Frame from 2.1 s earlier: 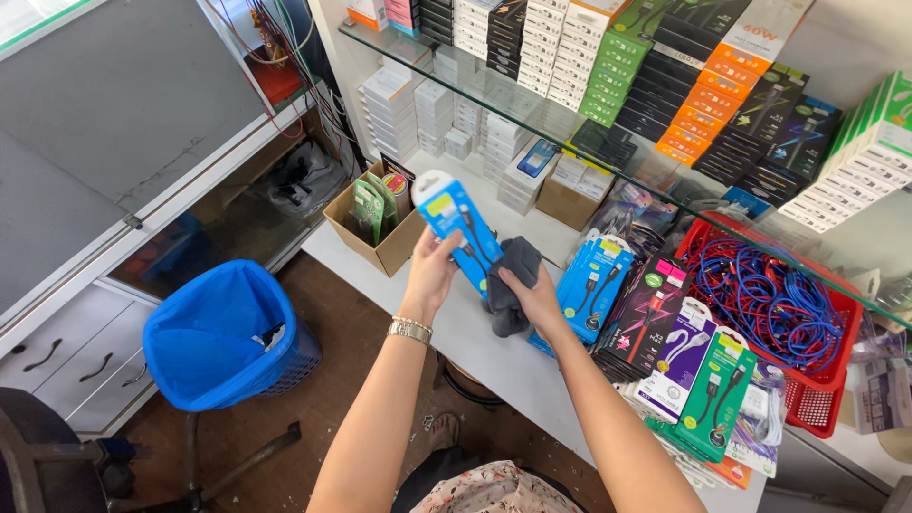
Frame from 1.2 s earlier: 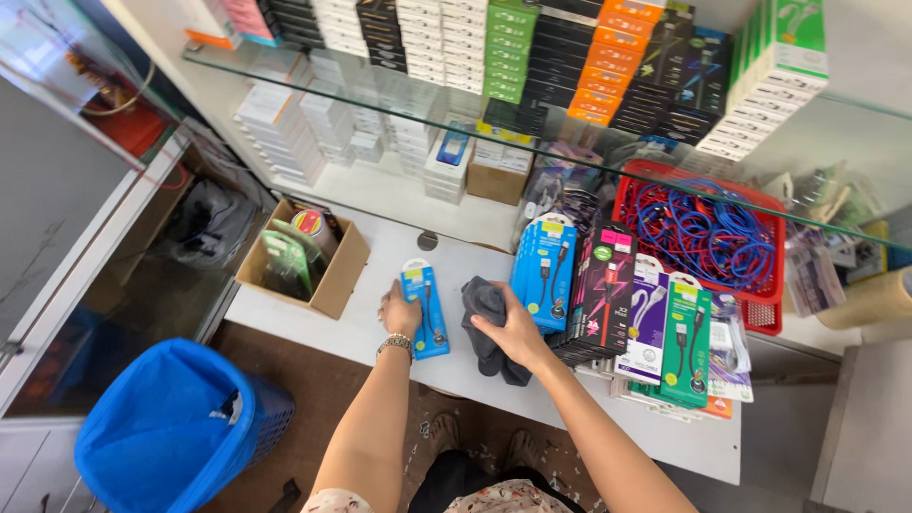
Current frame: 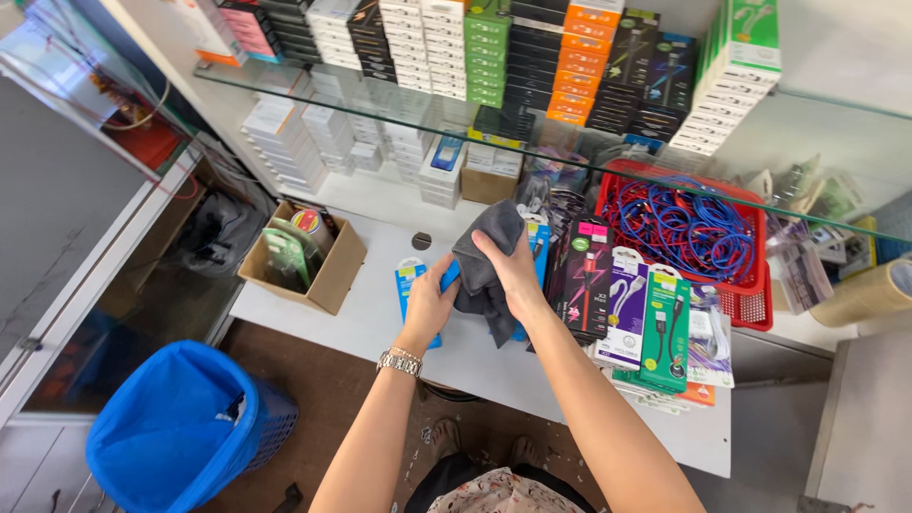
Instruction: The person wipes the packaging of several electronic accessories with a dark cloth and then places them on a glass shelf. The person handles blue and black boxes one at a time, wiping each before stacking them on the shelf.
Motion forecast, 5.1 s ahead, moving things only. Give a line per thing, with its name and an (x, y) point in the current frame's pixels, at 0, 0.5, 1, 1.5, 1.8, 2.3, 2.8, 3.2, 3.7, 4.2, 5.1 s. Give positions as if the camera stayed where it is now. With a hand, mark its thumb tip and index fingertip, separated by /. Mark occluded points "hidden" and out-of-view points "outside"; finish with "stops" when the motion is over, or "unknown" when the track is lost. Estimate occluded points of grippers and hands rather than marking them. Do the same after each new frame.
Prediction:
dark grey cloth: (487, 265) (465, 277) (449, 299) (426, 262) (450, 303) (452, 312) (476, 320) (504, 323) (513, 324) (465, 268) (434, 260)
blue cable box: (453, 274) (430, 273) (399, 233) (420, 244) (393, 246) (410, 255) (400, 297) (410, 304) stops
blue cable box: (533, 264) (533, 264) (533, 264) (533, 264) (533, 264) (533, 264) (533, 264) (533, 264) (506, 258) (437, 244) (416, 277)
left hand: (456, 284)/(452, 255) (431, 294)/(434, 264) (400, 233)/(403, 221) (400, 246)/(429, 236) (386, 227)/(396, 218) (400, 235)/(412, 239) (397, 288)/(381, 272) (423, 280)/(397, 259) (510, 271)/(498, 264) (428, 244)/(455, 234) (433, 286)/(438, 273)
right hand: (479, 236)/(499, 214) (473, 235)/(471, 231) (440, 279)/(444, 268) (417, 259)/(430, 212) (439, 329)/(436, 279) (438, 295)/(440, 272) (466, 299)/(479, 289) (497, 292)/(505, 286) (511, 287)/(517, 279) (439, 257)/(457, 206) (427, 249)/(436, 207)

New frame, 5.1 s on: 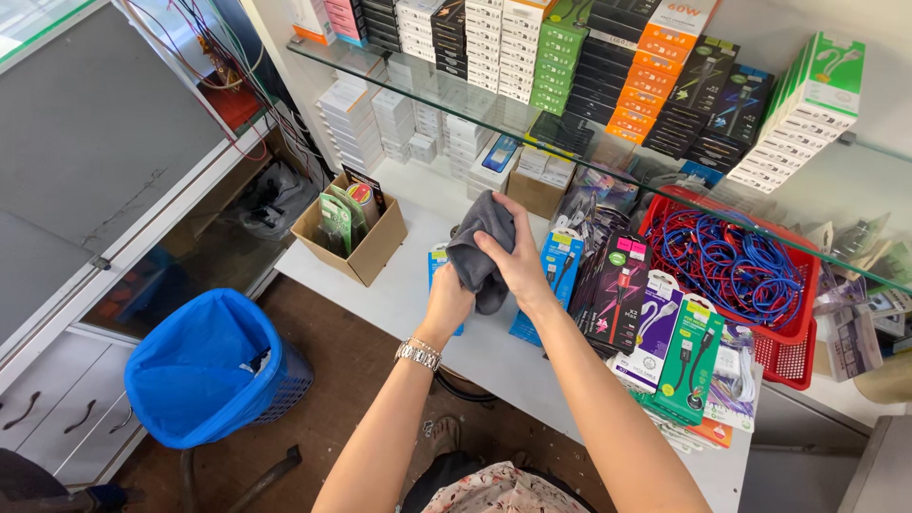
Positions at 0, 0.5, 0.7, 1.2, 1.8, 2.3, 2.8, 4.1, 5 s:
dark grey cloth: (480, 248) (505, 245) (487, 283) (504, 307) (511, 318) (541, 333) (556, 316) (526, 260) (517, 297)
blue cable box: (462, 259) (481, 256) (459, 226) (432, 243) (452, 292) stops
blue cable box: (559, 272) (559, 272) (559, 272) (559, 272) (559, 272) (559, 272) (531, 253) (502, 261) (414, 246)
left hand: (474, 276)/(480, 265) (481, 244)/(483, 225) (446, 211)/(456, 201) (432, 240)/(419, 229) (449, 291)/(434, 274) (539, 280)/(531, 268) (530, 266)/(528, 258) (504, 273)/(501, 259) (403, 228)/(395, 222)
right hand: (476, 236)/(492, 199) (514, 223)/(517, 206) (485, 266)/(498, 243) (505, 270)/(522, 256) (517, 284)/(529, 274) (541, 298)/(555, 291) (572, 274)/(582, 270) (529, 232)/(542, 208) (529, 258)/(540, 246)

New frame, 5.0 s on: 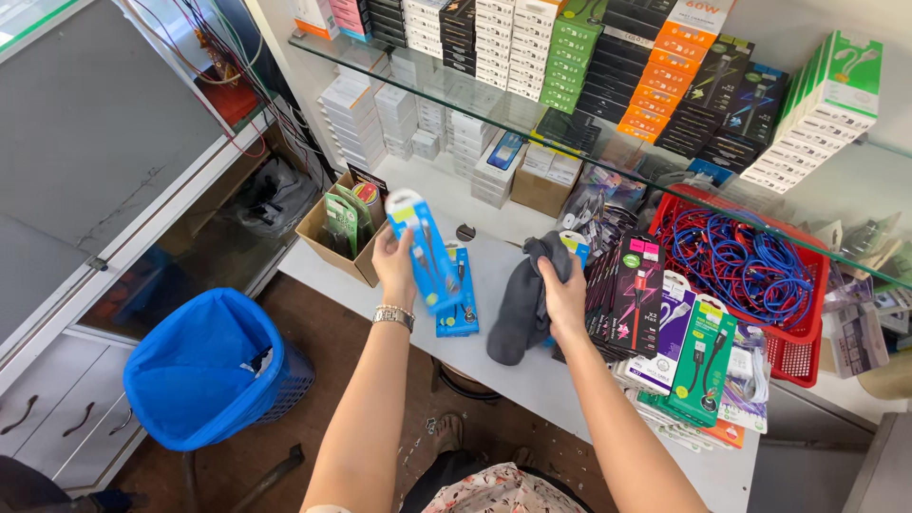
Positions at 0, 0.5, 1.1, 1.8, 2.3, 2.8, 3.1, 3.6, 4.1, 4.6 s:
dark grey cloth: (526, 299) (521, 322) (562, 327) (557, 322) (530, 263) (526, 254) (522, 248) (538, 258) (508, 249) (505, 293)
blue cable box: (423, 251) (458, 290) stops
blue cable box: (573, 259) (573, 259) (576, 270) (540, 278) (515, 231) (506, 262) (507, 281) (517, 272) (482, 245) (438, 229)
left hand: (407, 230)/(398, 223) (453, 268)/(436, 263) (547, 313)/(546, 285) (538, 306)/(531, 277) (507, 228)/(512, 223) (514, 260)/(503, 236) (513, 264)/(509, 240) (520, 278)/(514, 256) (481, 259)/(473, 240) (423, 218)/(422, 210)
right hand: (539, 260)/(549, 247) (523, 283)/(528, 278) (577, 291)/(590, 285) (561, 269)/(581, 255) (516, 283)/(529, 245) (528, 249)/(537, 223) (521, 249)/(525, 231) (540, 239)/(546, 217) (517, 213)/(518, 200) (514, 257)/(527, 246)

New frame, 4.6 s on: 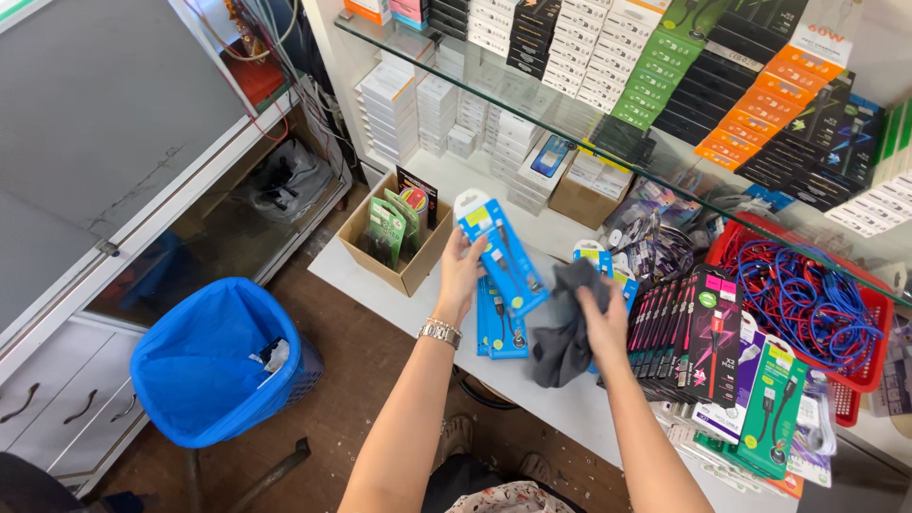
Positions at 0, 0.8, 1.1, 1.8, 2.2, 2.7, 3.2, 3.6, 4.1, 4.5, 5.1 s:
dark grey cloth: (566, 325) (632, 329) (638, 341) (643, 314) (644, 306) (612, 323) (618, 321) (596, 334) (598, 371) (607, 382) (637, 311)
blue cable box: (500, 252) (508, 311) (508, 311) (508, 311) (508, 311) (508, 311) (508, 311) hidden hidden hidden hidden
blue cable box: (594, 271) (594, 271) (603, 291) (662, 312) (654, 316) (562, 264) (534, 290) (517, 307) stops
blue cable box: hidden hidden hidden hidden hidden hidden hidden (659, 308) (659, 308) (636, 312) (663, 296)
left hand: (485, 239)/(482, 228) (559, 286)/(549, 267) (594, 294)/(569, 278) (612, 317)/(614, 290) (605, 322)/(600, 293) (539, 255)/(520, 239) (523, 280)/(508, 264) (505, 299)/(485, 285) (591, 306)/(576, 291) (600, 332)/(576, 314) (591, 312)/(598, 277)
right hand: (579, 288)/(592, 276) (673, 295)/(669, 290) (681, 309)/(678, 298) (642, 267)/(652, 260) (658, 256)/(662, 251) (625, 292)/(625, 281) (651, 286)/(645, 278) (626, 299)/(619, 296) (607, 349)/(619, 334) (620, 364)/(632, 347) (688, 280)/(678, 260)

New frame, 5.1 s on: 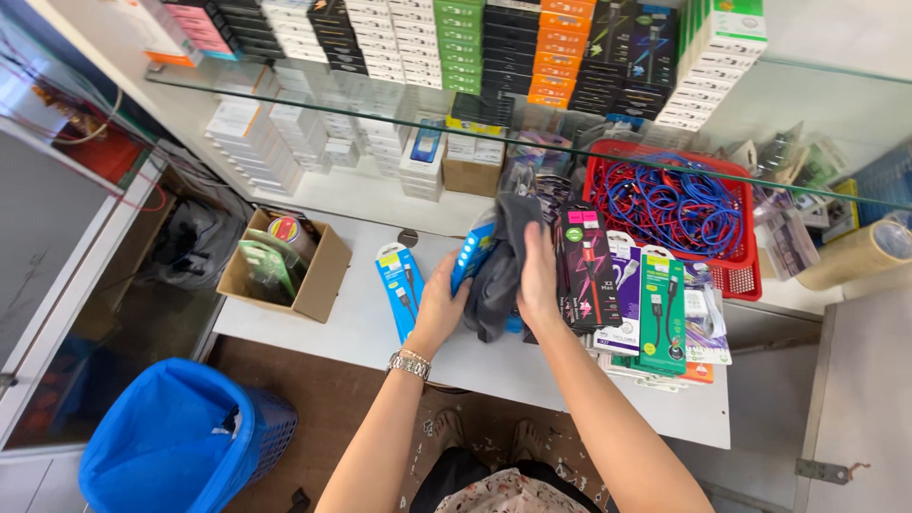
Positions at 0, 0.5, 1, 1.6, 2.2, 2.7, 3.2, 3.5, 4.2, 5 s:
dark grey cloth: (500, 268) (468, 261) (467, 296) (487, 311) (503, 304) (511, 307) (498, 287) (481, 261) (505, 312) (502, 358)
blue cable box: (473, 254) (438, 276) (426, 251) (406, 296) (405, 298) (405, 298) (405, 298) (405, 298) (405, 298) hidden
blue cable box: hidden (502, 293) (502, 293) (502, 293) (514, 261) (504, 267) (461, 258) (467, 283) (461, 269) (407, 298)
left hand: (466, 282)/(460, 248) (440, 284)/(440, 250) (426, 249)/(431, 240) (395, 280)/(382, 277) (495, 280)/(482, 270) (498, 296)/(480, 289) (469, 267)/(465, 244) (468, 297)/(460, 266) (465, 276)/(463, 253) (395, 289)/(370, 277)
right hand: (529, 225)/(523, 209) (471, 233)/(478, 204) (456, 264)/(455, 254) (491, 274)/(489, 273) (507, 283)/(519, 262) (520, 281)/(532, 261) (496, 246)/(509, 222) (486, 241)/(493, 209) (494, 291)/(504, 265) (506, 375)/(501, 346)

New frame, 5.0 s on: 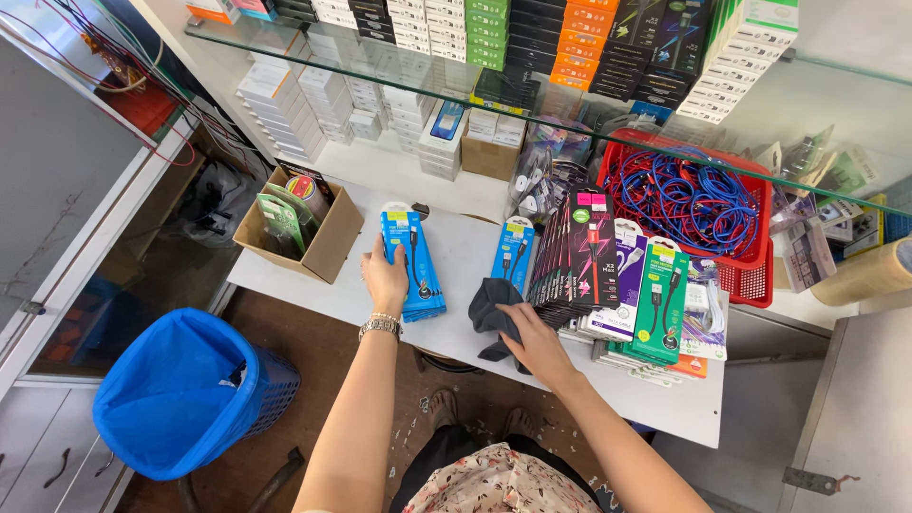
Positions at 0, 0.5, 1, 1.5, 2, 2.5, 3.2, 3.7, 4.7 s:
dark grey cloth: (497, 319) (482, 295) (531, 273) (542, 278) (538, 282) (515, 296) (492, 332) (502, 322) (506, 330)
blue cable box: (513, 254) (513, 254) (506, 258) (500, 261) (496, 264) (470, 274) (479, 303) (458, 327) (443, 296)
small stack of blue cable boxes: (509, 266) (509, 266) (506, 282) (506, 269) (505, 269) (472, 284) (419, 382) stops
left hand: (401, 247)/(378, 234) (476, 260)/(475, 255) (485, 251)/(474, 247) (482, 277)/(481, 286) (496, 300)/(486, 294) (473, 304)/(451, 296) (455, 303)/(473, 306) (465, 332)/(466, 303) (429, 257)/(439, 251)
right hand: (499, 335)/(498, 307) (486, 298)/(500, 252) (544, 234)/(555, 225) (549, 260)/(569, 245) (548, 259)/(566, 248) (519, 282)/(535, 269) (469, 319)/(501, 291) (511, 314)/(525, 291) (496, 320)/(528, 288)

